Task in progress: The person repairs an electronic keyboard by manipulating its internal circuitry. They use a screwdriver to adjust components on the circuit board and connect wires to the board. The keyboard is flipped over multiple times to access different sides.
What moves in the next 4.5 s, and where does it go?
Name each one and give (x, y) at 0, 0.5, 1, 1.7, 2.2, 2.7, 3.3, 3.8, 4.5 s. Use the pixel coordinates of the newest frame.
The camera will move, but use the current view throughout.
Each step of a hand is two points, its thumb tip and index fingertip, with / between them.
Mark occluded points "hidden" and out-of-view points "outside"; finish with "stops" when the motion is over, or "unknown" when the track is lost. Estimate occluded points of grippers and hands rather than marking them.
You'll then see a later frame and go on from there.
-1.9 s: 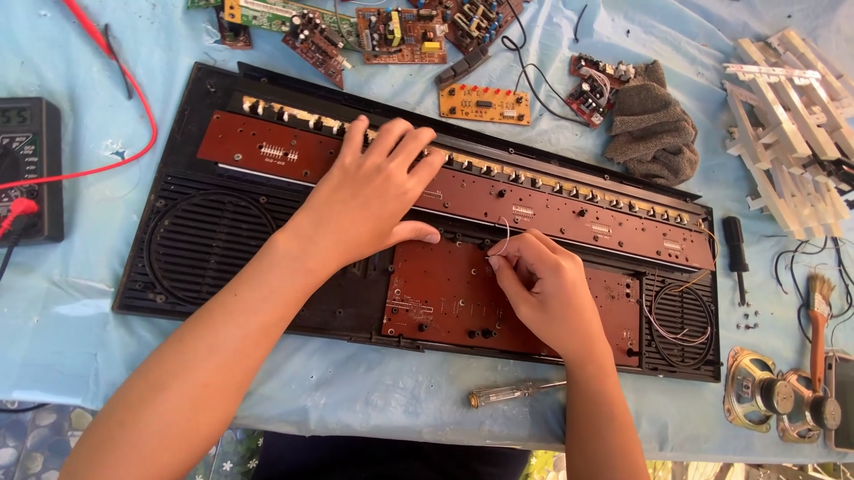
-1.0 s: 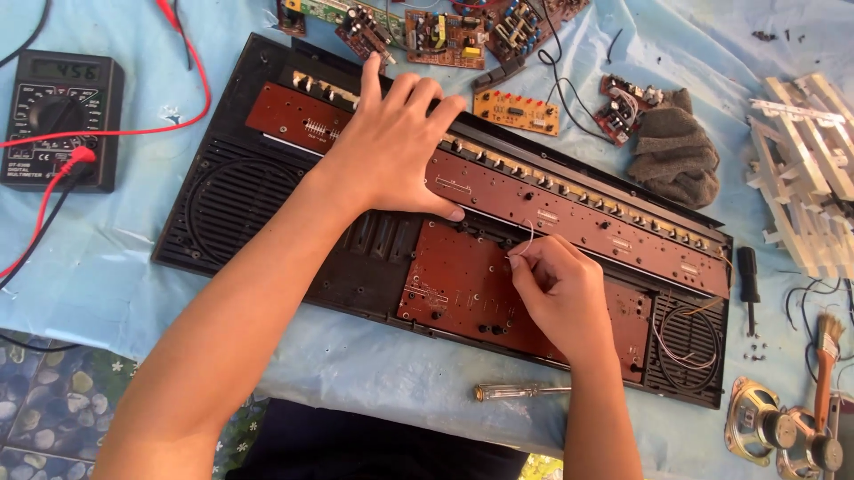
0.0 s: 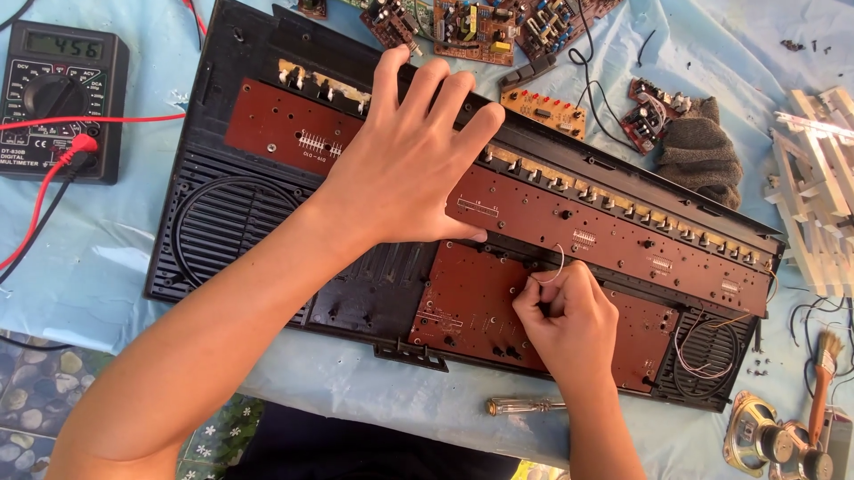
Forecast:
short white wire: (562, 261) (563, 263) (566, 267) (563, 263) (560, 262) (563, 262) (562, 262) (561, 263) (558, 279)
left hand: (484, 237)/(481, 112) (482, 235)/(481, 114) (481, 233)/(480, 116) (476, 230)/(466, 117) (478, 234)/(467, 113) (478, 232)/(469, 114) (478, 228)/(467, 114) (516, 198)/(466, 131) (498, 226)/(448, 145)
right hand: (539, 288)/(550, 299) (539, 289)/(550, 302) (539, 292)/(546, 301) (538, 283)/(539, 291) (538, 284)/(539, 286) (540, 284)/(548, 295) (541, 285)/(545, 294) (569, 275)/(568, 277) (581, 279)/(582, 276)

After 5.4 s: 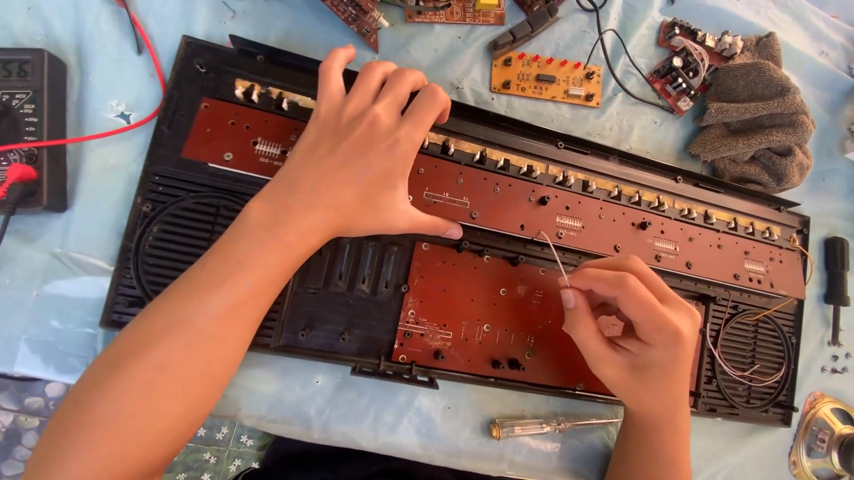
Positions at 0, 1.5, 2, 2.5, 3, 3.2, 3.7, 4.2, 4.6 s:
left hand: (458, 242)/(432, 116) (464, 240)/(444, 96) stops
right hand: (569, 284)/(569, 293) (535, 279)/(528, 277) (533, 275)/(532, 278) (531, 276)/(535, 281) (525, 282)/(527, 283) (531, 283)/(528, 275) (540, 286)/(534, 285) (534, 278)/(532, 281) (531, 276)/(531, 280)

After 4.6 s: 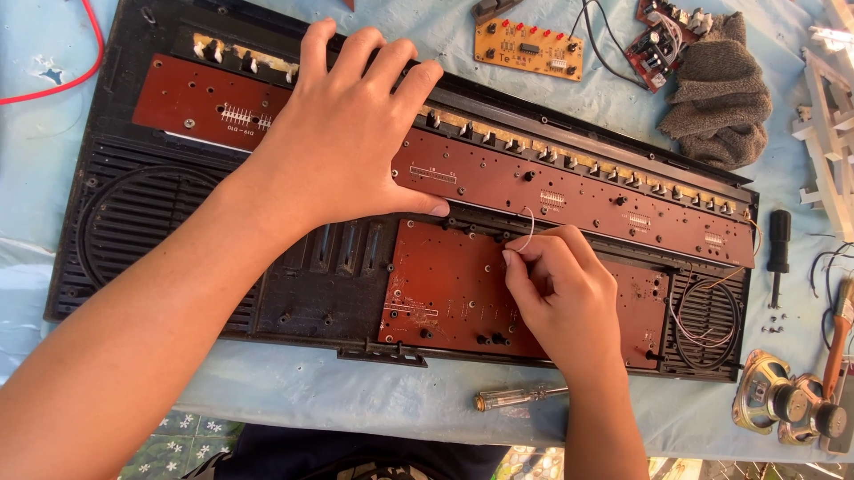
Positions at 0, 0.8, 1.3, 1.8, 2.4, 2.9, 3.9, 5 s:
black electronic keyboard with exposed circuit boards: (434, 212) (436, 213) (445, 227) (446, 239) (508, 318) (574, 218) (574, 206) (507, 287)
short white wire: (531, 227) (529, 230) (578, 263) (611, 303) hidden hidden hidden outside
left hand: (443, 216)/(429, 67) (447, 217)/(425, 70) (503, 279)/(512, 164) (391, 370)/(370, 362) (459, 366)/(405, 321) (516, 221)/(451, 121) (510, 227)/(435, 123) (451, 370)/(393, 320)
right hand: (516, 254)/(516, 258) (511, 257)/(517, 263) (558, 248)/(546, 256) (577, 253)/(589, 286) (727, 421)/(764, 358) (722, 256)/(814, 252) (708, 242)/(797, 254) (689, 339)/(699, 340)

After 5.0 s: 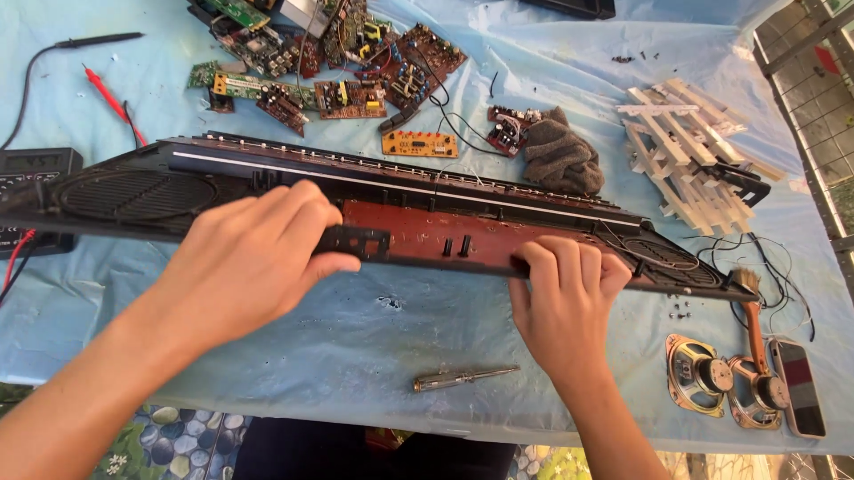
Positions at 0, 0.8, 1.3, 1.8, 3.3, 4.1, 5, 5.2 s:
black electronic keyboard with exposed circuit boards: (390, 220) (386, 238) (394, 227) (436, 159) (437, 144) (433, 145) (432, 150) (432, 156)
left hand: (358, 264)/(319, 227) (360, 323)/(322, 294) (367, 280)/(328, 244) (371, 128)/(345, 93) (381, 107)/(352, 80) (381, 103)/(351, 83) (381, 115)/(350, 85) (378, 127)/(350, 97)
right hand: (528, 261)/(524, 251) (487, 319)/(526, 249) (589, 370)/(580, 367) (442, 260)/(486, 198) (392, 226)/(432, 165) (393, 224)/(426, 163) (407, 316)/(437, 224) (481, 295)/(535, 219)

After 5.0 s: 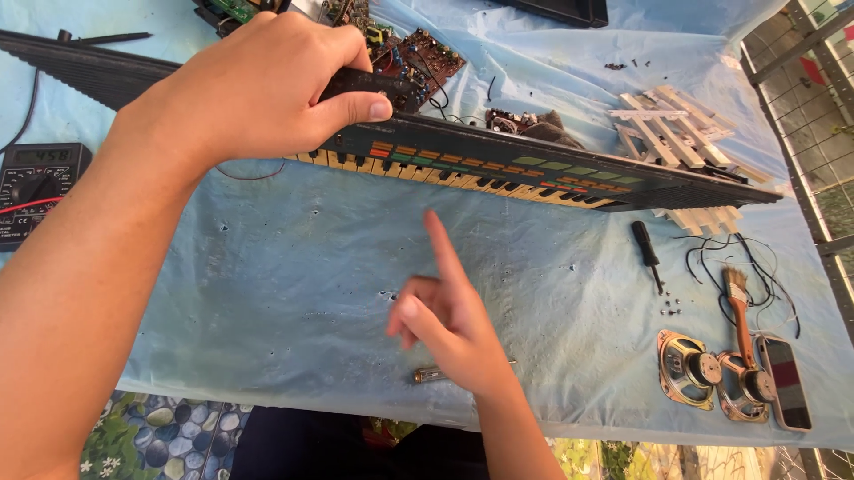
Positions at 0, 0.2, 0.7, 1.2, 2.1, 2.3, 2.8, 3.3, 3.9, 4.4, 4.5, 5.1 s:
black electronic keyboard with exposed circuit boards: (430, 143) (429, 147) (400, 183) (374, 236) (364, 240) (367, 241) (371, 232) (370, 233) (370, 231) (367, 232) (365, 234) (375, 229)
left hand: (382, 108)/(352, 79) (378, 119)/(352, 91) (370, 208)/(341, 172) (347, 328)/(314, 313) (341, 327)/(320, 319) (342, 326)/(320, 318) (346, 304)/(326, 298) (347, 301)/(326, 296) (348, 300)/(326, 293) (346, 298)/(325, 290) (345, 299)/(324, 293) (376, 317)/(338, 294)
right hand: (404, 299)/(434, 213) (475, 281)/(527, 210) (490, 321)/(520, 242) (565, 374)/(552, 353) (470, 339)/(463, 319) (482, 340)/(474, 324) (493, 314)/(481, 301) (489, 304)/(483, 302) (494, 298)/(484, 300) (510, 300)/(499, 299) (506, 303)/(496, 301) (518, 222)/(519, 238)

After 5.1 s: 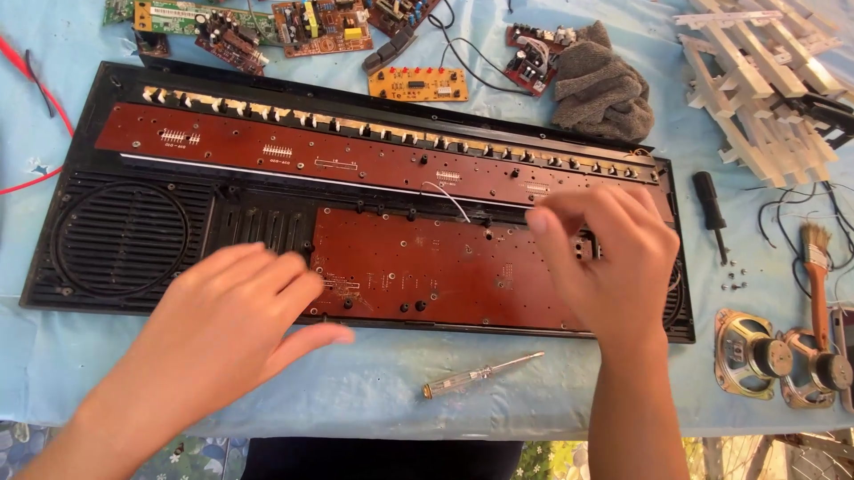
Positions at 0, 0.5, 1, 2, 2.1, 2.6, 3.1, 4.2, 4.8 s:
left hand: (353, 331)/(303, 304) (383, 208)/(361, 212) (336, 213)/(369, 216) (352, 213)/(364, 222) (351, 213)/(363, 222) (321, 227)/(356, 227) (321, 228)/(361, 223) (384, 232)/(365, 220) (382, 233)/(366, 220)
right hand: (541, 206)/(542, 226) (520, 218)/(506, 218) (501, 222)/(499, 217) (497, 241)/(497, 241) (498, 246)/(500, 246) (510, 234)/(507, 236) (517, 222)/(516, 230) (513, 214)/(509, 217) (500, 225)/(499, 228)

